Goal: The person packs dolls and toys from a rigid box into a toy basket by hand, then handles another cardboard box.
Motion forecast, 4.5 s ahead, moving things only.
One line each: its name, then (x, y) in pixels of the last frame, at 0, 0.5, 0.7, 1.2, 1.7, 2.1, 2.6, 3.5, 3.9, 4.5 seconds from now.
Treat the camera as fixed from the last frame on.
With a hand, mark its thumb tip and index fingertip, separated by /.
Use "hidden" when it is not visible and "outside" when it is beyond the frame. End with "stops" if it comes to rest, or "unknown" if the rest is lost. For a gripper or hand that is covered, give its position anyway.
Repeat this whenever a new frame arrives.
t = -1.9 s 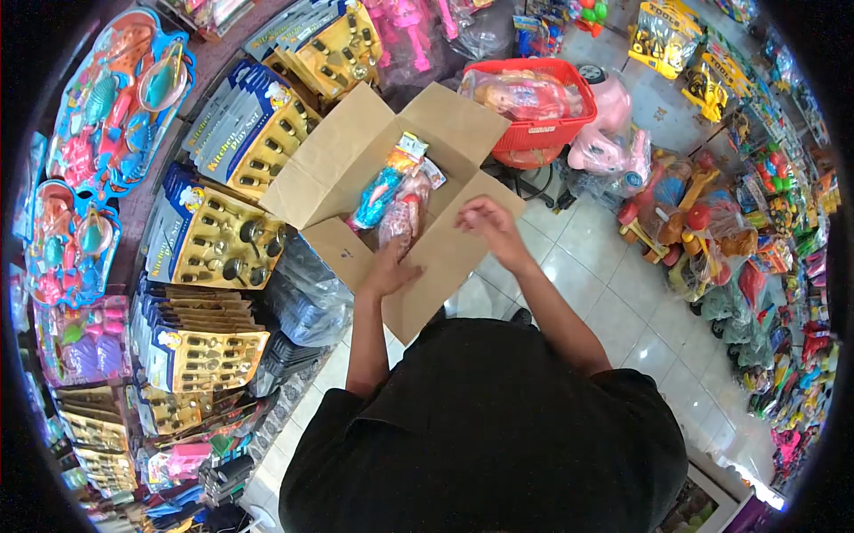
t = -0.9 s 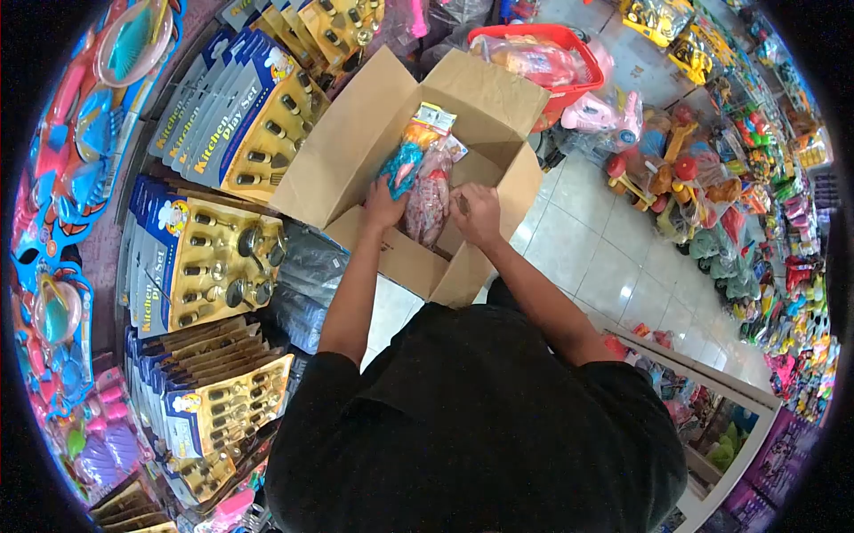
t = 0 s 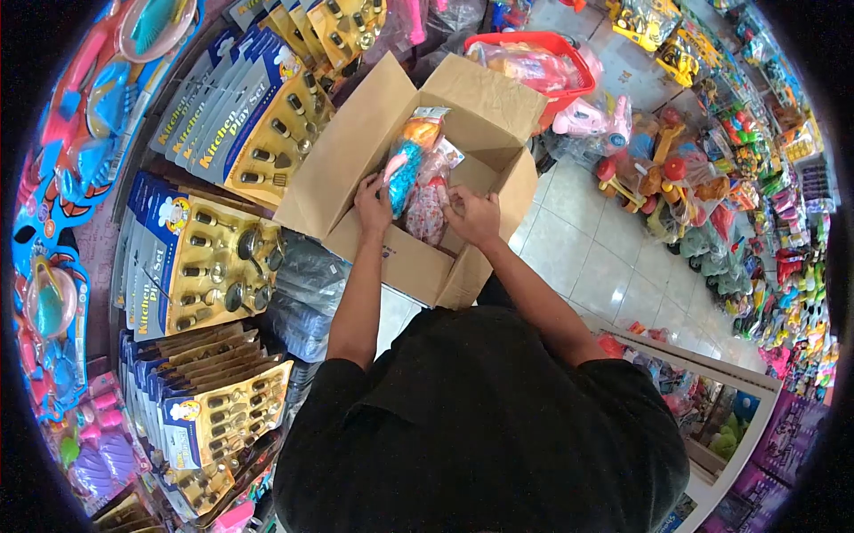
bagged doll in blue dress: (408, 160) (430, 138) (439, 150) (461, 147) (455, 156) (471, 156) (497, 153) (542, 165) (522, 187) (584, 159)
bagged doll in pink floral dress: (428, 200) (428, 200) (428, 200) (428, 200) (428, 200) (428, 200) (426, 179) (445, 194) (476, 179) (530, 167)
open brown cardboard box: (416, 180) (416, 180) (416, 180) (416, 180) (396, 212) (402, 204) (409, 195) stops
left hand: (385, 184)/(381, 172) (384, 165)/(392, 160) (389, 167)/(398, 168) (390, 183)/(374, 163) (345, 261)/(333, 248) (369, 224)/(359, 213) (454, 216)/(412, 187) (409, 177)/(443, 183) (436, 179)/(469, 172) (510, 181)/(504, 170)
right hand: (445, 209)/(452, 194) (438, 203)/(465, 172) (437, 195)/(451, 159) (451, 179)/(478, 159) (451, 184)/(477, 170) (457, 191)/(492, 183) (476, 184)/(509, 180) (552, 196)/(565, 182) (550, 209)/(544, 191) (606, 175)/(597, 158)

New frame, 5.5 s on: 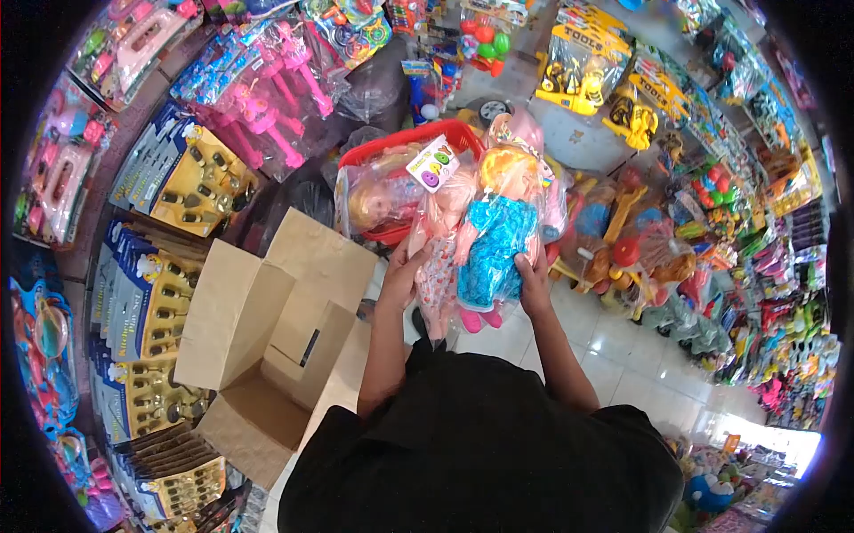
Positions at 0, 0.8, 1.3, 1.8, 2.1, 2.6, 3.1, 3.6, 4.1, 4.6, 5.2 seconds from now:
bagged doll in blue dress: (500, 229) (482, 147) (438, 113) (406, 160) (405, 149) (407, 144) (407, 144) (415, 143) (489, 155) (546, 209) (622, 253)
bagged doll in pink floral dress: (438, 240) (411, 174) (423, 177) (427, 168) (422, 149) (422, 149) (422, 149) (437, 153) (497, 177) (548, 234) (665, 287)
red plastic basket: (400, 180) (400, 180) (400, 180) (400, 180) (400, 180) (400, 180) (419, 174) (427, 174) (488, 187) (535, 239) (610, 279)
left hand: (430, 251)/(428, 230) (398, 188)/(396, 180) (433, 198)/(434, 201) (422, 196)/(406, 194) (426, 184)/(405, 182) (397, 183)/(379, 178) (337, 191)/(338, 214) (348, 192)/(363, 195) (398, 183)/(415, 185) (450, 219)/(468, 222) (541, 255)/(552, 255)
right hand: (518, 256)/(525, 231) (500, 156)/(509, 141) (465, 104)/(458, 88) (419, 138)/(405, 137) (413, 140)/(400, 122) (442, 186)/(416, 154) (464, 135)/(467, 144) (469, 134)/(467, 141) (552, 161)/(544, 169) (602, 230)/(593, 236) (650, 272)/(642, 275)

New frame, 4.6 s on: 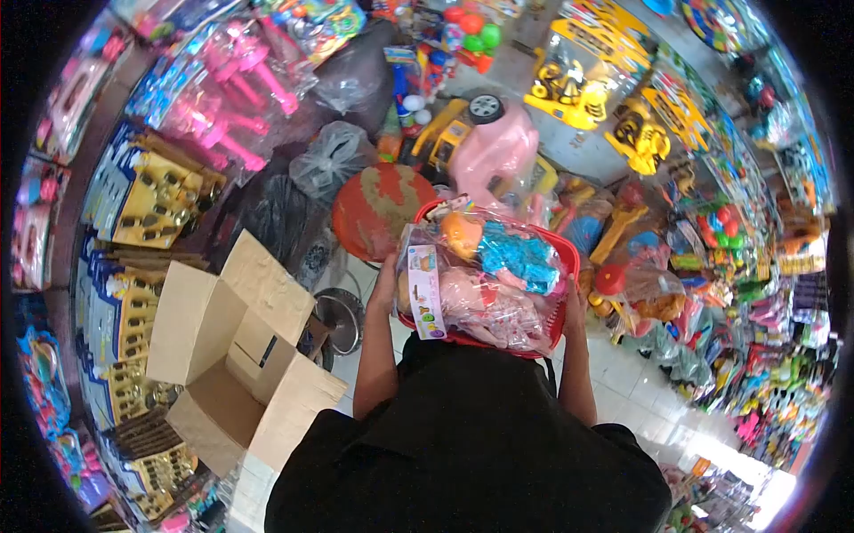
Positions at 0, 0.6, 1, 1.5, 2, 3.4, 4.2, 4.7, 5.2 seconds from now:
bagged doll in blue dress: (504, 251) (590, 304) (642, 334) (679, 364) (700, 401) (709, 443) (724, 438) (718, 450) (726, 454)
bagged doll in pink floral dress: (480, 305) (604, 365) (652, 381) (684, 387) (702, 417) (712, 440) (725, 437) (719, 447) (725, 454)
red plastic basket: (490, 280) (615, 346) (663, 366) (693, 380) (707, 414) (714, 443) (727, 438) (720, 449) (726, 455)
left hand: (396, 249)/(417, 252) (492, 299)/(508, 297) (582, 304)/(585, 307) (662, 310)/(657, 319) (700, 351)/(694, 358) (722, 401)/(716, 406) (732, 402)/(726, 407) (732, 416)/(725, 420) (737, 424)/(732, 428)
right hand: (573, 275)/(562, 278) (625, 321)/(616, 321) (654, 364)/(644, 362) (668, 402)/(659, 399) (683, 436)/(677, 430) (694, 469)/(688, 465) (713, 463)/(707, 462) (702, 476)/(698, 471) (713, 477)/(710, 474)

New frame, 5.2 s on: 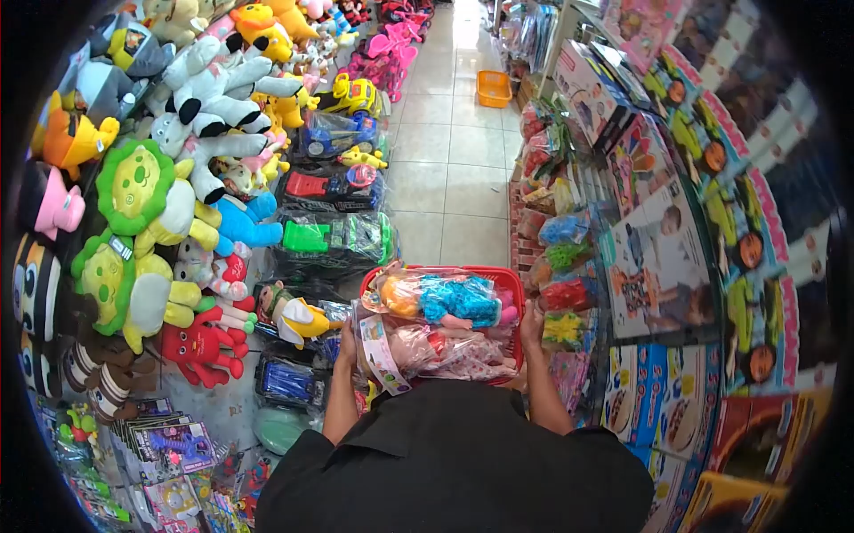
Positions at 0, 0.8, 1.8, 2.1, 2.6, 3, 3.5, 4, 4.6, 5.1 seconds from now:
bagged doll in blue dress: (444, 297) (462, 181) (453, 217) stops
bagged doll in pink floral dress: (440, 352) (451, 222) (449, 245) (446, 248) (447, 239) stops
red plastic basket: (443, 326) (457, 210) (454, 236) stops
left hand: (347, 317)/(367, 314) (392, 182)/(404, 190) (408, 221)/(410, 231) (406, 230)/(408, 238) (415, 237)/(411, 244) (432, 231)/(428, 240) (392, 240)/(391, 248) (379, 368)/(378, 367) (398, 373)/(399, 375) (358, 482)/(361, 485)
right hand: (529, 300)/(520, 309) (525, 193)/(521, 204) (493, 222)/(489, 231) (485, 218)/(487, 228) (473, 243)/(473, 251) (475, 243)/(474, 250) (486, 242)/(488, 250) (514, 317)/(511, 323) (477, 395)/(477, 397) (450, 456)/(453, 454)

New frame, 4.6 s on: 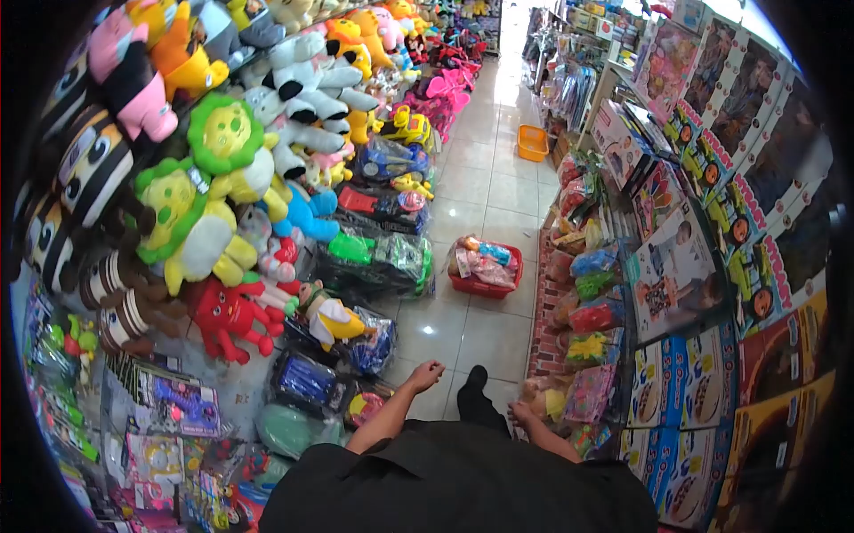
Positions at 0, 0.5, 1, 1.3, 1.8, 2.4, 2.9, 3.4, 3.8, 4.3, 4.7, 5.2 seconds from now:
left hand: (443, 365)/(440, 369) (370, 485)/(370, 490) (384, 531)/(382, 530) outside outside outside outside outside outside outside outside unknown
right hand: (507, 403)/(506, 406) (474, 463)/(475, 463) (476, 524)/(477, 525) outside outside outside outside outside outside outside outside unknown

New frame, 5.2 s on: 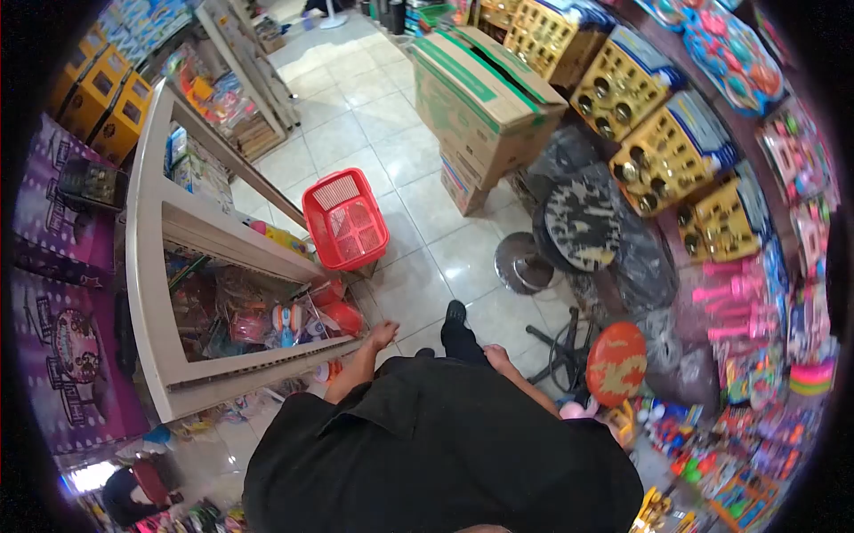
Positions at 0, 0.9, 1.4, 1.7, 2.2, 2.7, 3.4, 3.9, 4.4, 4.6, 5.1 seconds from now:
red plastic basket: (346, 220) (346, 220) (345, 219) (354, 214) (379, 188) (380, 195) (430, 232) (567, 305) (637, 365) (648, 372) (648, 373)
left hand: (399, 323)/(396, 328) (350, 258)/(343, 260) (327, 253)/(311, 243) (334, 249)/(321, 237) (356, 217)/(344, 207) (357, 230)/(351, 224) (365, 252)/(367, 240) (500, 262)/(496, 248) (591, 349)/(604, 337) (618, 338)/(630, 327) (636, 332)/(641, 325)
right hand: (482, 346)/(481, 349) (429, 242)/(431, 244) (377, 220)/(377, 199) (389, 214)/(388, 195) (414, 191)/(415, 182) (421, 194)/(423, 189) (477, 246)/(487, 240) (606, 349)/(608, 341) (635, 415)/(635, 423) (639, 417)/(637, 420) (644, 407)/(636, 411)

